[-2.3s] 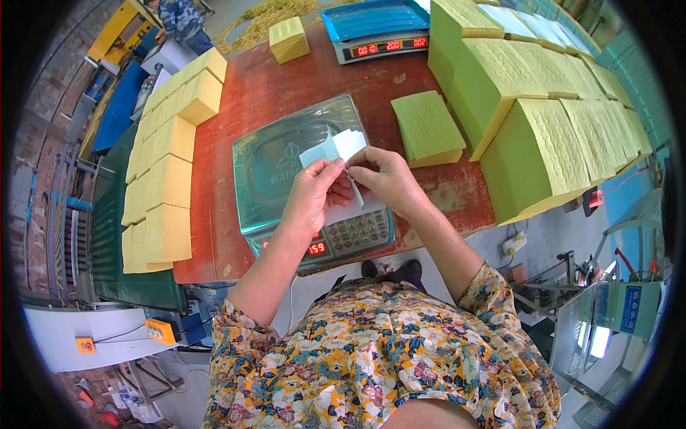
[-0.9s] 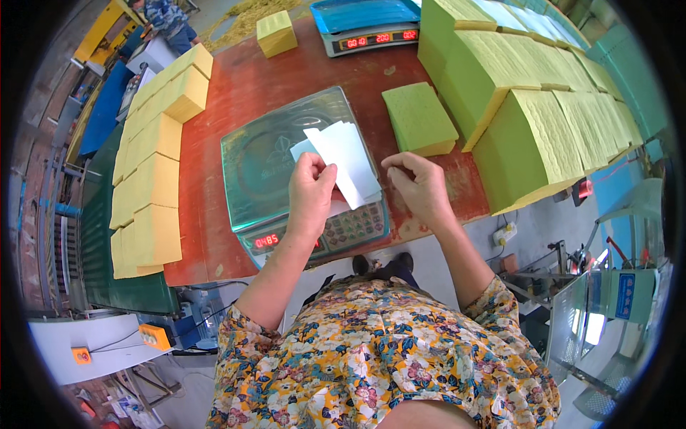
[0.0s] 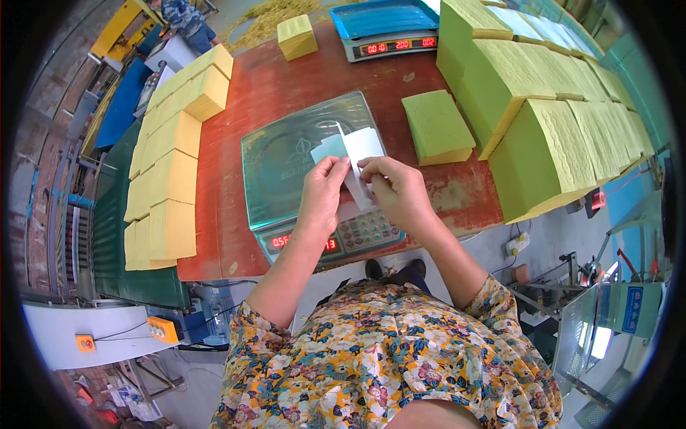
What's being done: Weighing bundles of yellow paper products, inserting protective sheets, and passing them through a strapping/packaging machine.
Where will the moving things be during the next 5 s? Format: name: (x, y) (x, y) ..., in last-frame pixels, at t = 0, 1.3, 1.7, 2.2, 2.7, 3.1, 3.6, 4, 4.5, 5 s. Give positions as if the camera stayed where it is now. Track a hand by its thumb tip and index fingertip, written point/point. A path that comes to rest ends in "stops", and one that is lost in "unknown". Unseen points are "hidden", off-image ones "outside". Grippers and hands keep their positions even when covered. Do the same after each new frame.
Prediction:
thick stack of yellow paper: (539, 157) (539, 157) (539, 157) (539, 157) (539, 157) (539, 157) (539, 157) (539, 157) (539, 157) (538, 185)
white protective sheet: (349, 163) (348, 155) (343, 158) (361, 178) (578, 121) (536, 138) (533, 138) (537, 138) (546, 141) (547, 150)
white protective sheet: hidden (364, 177) (364, 171) (393, 176) (527, 245) (539, 244) (530, 245) (528, 244) (523, 251) (512, 232)
left hand: (344, 159)/(350, 166) (348, 165)/(355, 168) (346, 164)/(354, 170) (358, 197)/(365, 193) (555, 113)/(562, 99) (525, 125)/(527, 118) (524, 126)/(523, 119) (529, 127)/(527, 121) (534, 118)/(530, 90) (554, 132)/(547, 114)
right hand: (377, 179)/(368, 177) (359, 161)/(363, 154) (365, 160)/(369, 160) (407, 171)/(415, 161) (545, 255)/(551, 238) (555, 244)/(554, 230) (546, 242)/(544, 230) (545, 242)/(540, 230) (539, 245)/(536, 238) (525, 228)/(525, 225)

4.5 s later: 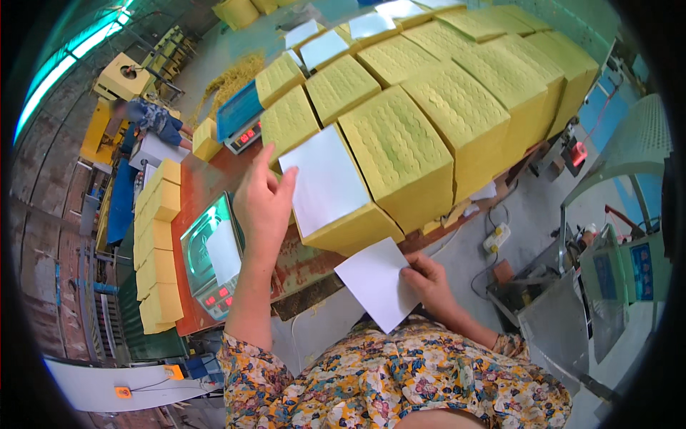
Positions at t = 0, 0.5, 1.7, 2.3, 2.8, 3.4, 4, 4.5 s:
thick stack of yellow paper: (345, 209) (351, 221) (359, 278) (541, 343) (538, 343) (544, 355) stops
white protective sheet: (325, 180) (338, 185) (293, 311) (517, 334) hidden hidden hidden hidden
white protective sheet: (378, 283) (390, 260) (427, 310) (557, 394) (556, 373) (558, 383) hidden hidden
left hand: (287, 173)/(274, 151) (332, 164)/(330, 146) (305, 287)/(294, 244) (529, 324)/(536, 313) (531, 315)/(533, 308) (551, 328)/(551, 327) (547, 328)/(546, 322) (547, 329)/(549, 329)
right hand: (404, 272)/(399, 265) (409, 250)/(406, 248) (426, 285)/(419, 290) (565, 384)/(564, 382) (557, 373)/(558, 364) (564, 378)/(561, 370) (572, 384)/(572, 371) (573, 386)/(573, 374)

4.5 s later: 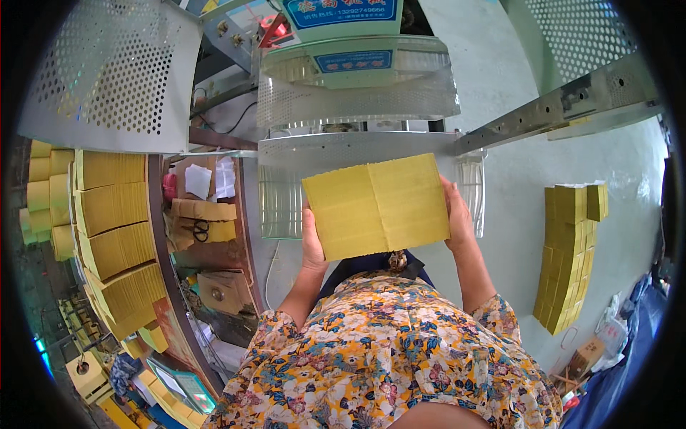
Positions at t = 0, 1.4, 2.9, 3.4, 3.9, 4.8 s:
thick stack of yellow paper: (376, 206) (405, 128) (380, 187) (383, 195) stops
left hand: (301, 213)/(324, 197) (355, 130)/(358, 118) (312, 192)/(327, 189) (325, 195)/(322, 193) (313, 185)/(325, 187) (290, 170)/(293, 149)
right hand: (447, 185)/(431, 174) (459, 129)/(447, 115) (432, 179)/(421, 167) (436, 176)/(432, 171) (432, 168)/(425, 169) (430, 177)/(464, 124)

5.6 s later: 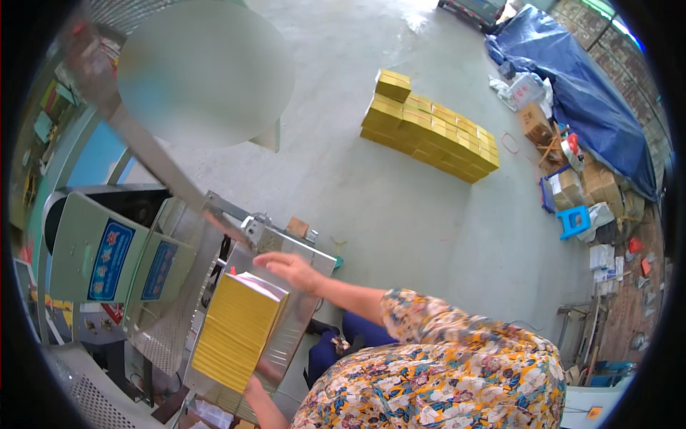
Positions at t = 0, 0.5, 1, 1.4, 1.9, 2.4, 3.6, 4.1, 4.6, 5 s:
thick stack of yellow paper: (238, 330) (391, 231) (472, 162) (460, 112) (442, 87) (425, 88) (423, 84) (421, 90) (425, 83) (425, 83)
white protective sheet: hidden hidden (436, 148) (440, 96) (428, 77) (412, 81) (412, 76) (411, 80) (412, 80) hidden
left hand: (192, 360)/(192, 348) (321, 285)/(301, 269) (445, 163)/(422, 154) (441, 111)/(424, 108) (429, 90)/(419, 90) (414, 101)/(404, 96) (419, 102)/(409, 95) (397, 87)/(396, 80) (406, 100)/(399, 90) (404, 153)/(393, 161)
right hand: (268, 268)/(256, 262) (381, 235)/(366, 232) (460, 187)/(448, 193) (464, 140)/(453, 146) (452, 109)/(445, 118) (436, 110)/(432, 119) (435, 108)/(432, 116) (434, 106)/(432, 114) (428, 124)/(428, 125) (419, 138)/(418, 143)

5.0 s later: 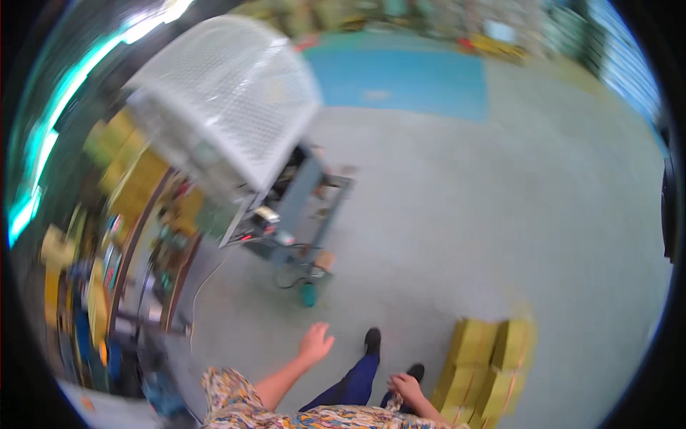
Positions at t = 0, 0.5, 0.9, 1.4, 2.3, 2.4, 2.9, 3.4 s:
left hand: (332, 339)/(325, 325) (256, 397)/(255, 396) (192, 341)/(193, 340) (138, 292)/(139, 293) (109, 254)/(107, 260) stops
right hand: (392, 377)/(388, 376) (285, 354)/(288, 355) (210, 333)/(212, 336) (152, 274)/(154, 278) (110, 253)/(110, 252) (108, 253)/(107, 252) stops

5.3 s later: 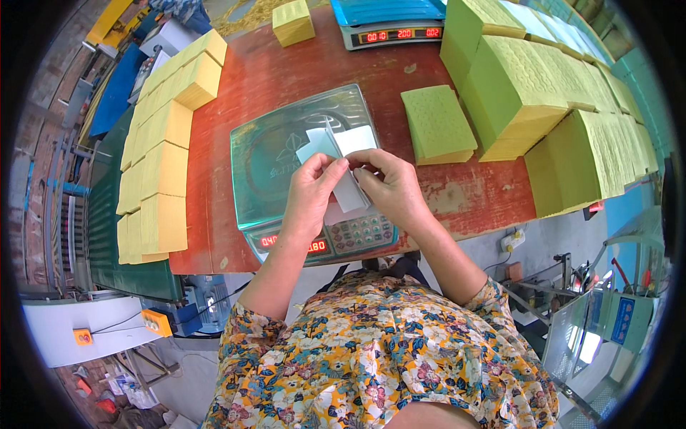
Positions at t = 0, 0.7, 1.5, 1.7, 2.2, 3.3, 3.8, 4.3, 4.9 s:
white protective sheet: (337, 163) (328, 168) (590, 167) (605, 156) (591, 154) (583, 152) (588, 149) (583, 150) (583, 151)
white protective sheet: (349, 182) (350, 167) (484, 261) (519, 244) (538, 243) (524, 242) stops
left hand: (343, 159)/(342, 169) (329, 172)/(338, 171) (569, 175)/(584, 138) (600, 138)/(602, 125) (590, 126)/(589, 115) (578, 133)/(577, 123) (581, 128)/(582, 125) (577, 131)/(576, 129) (576, 132)/(574, 125)
right hand: (361, 172)/(354, 160) (346, 166)/(358, 161) (506, 225)/(506, 234) (533, 238)/(533, 236) (551, 238)/(551, 242) (536, 234)/(535, 237) (534, 232)/(533, 236) (532, 233)/(531, 235) (535, 238)/(534, 241)

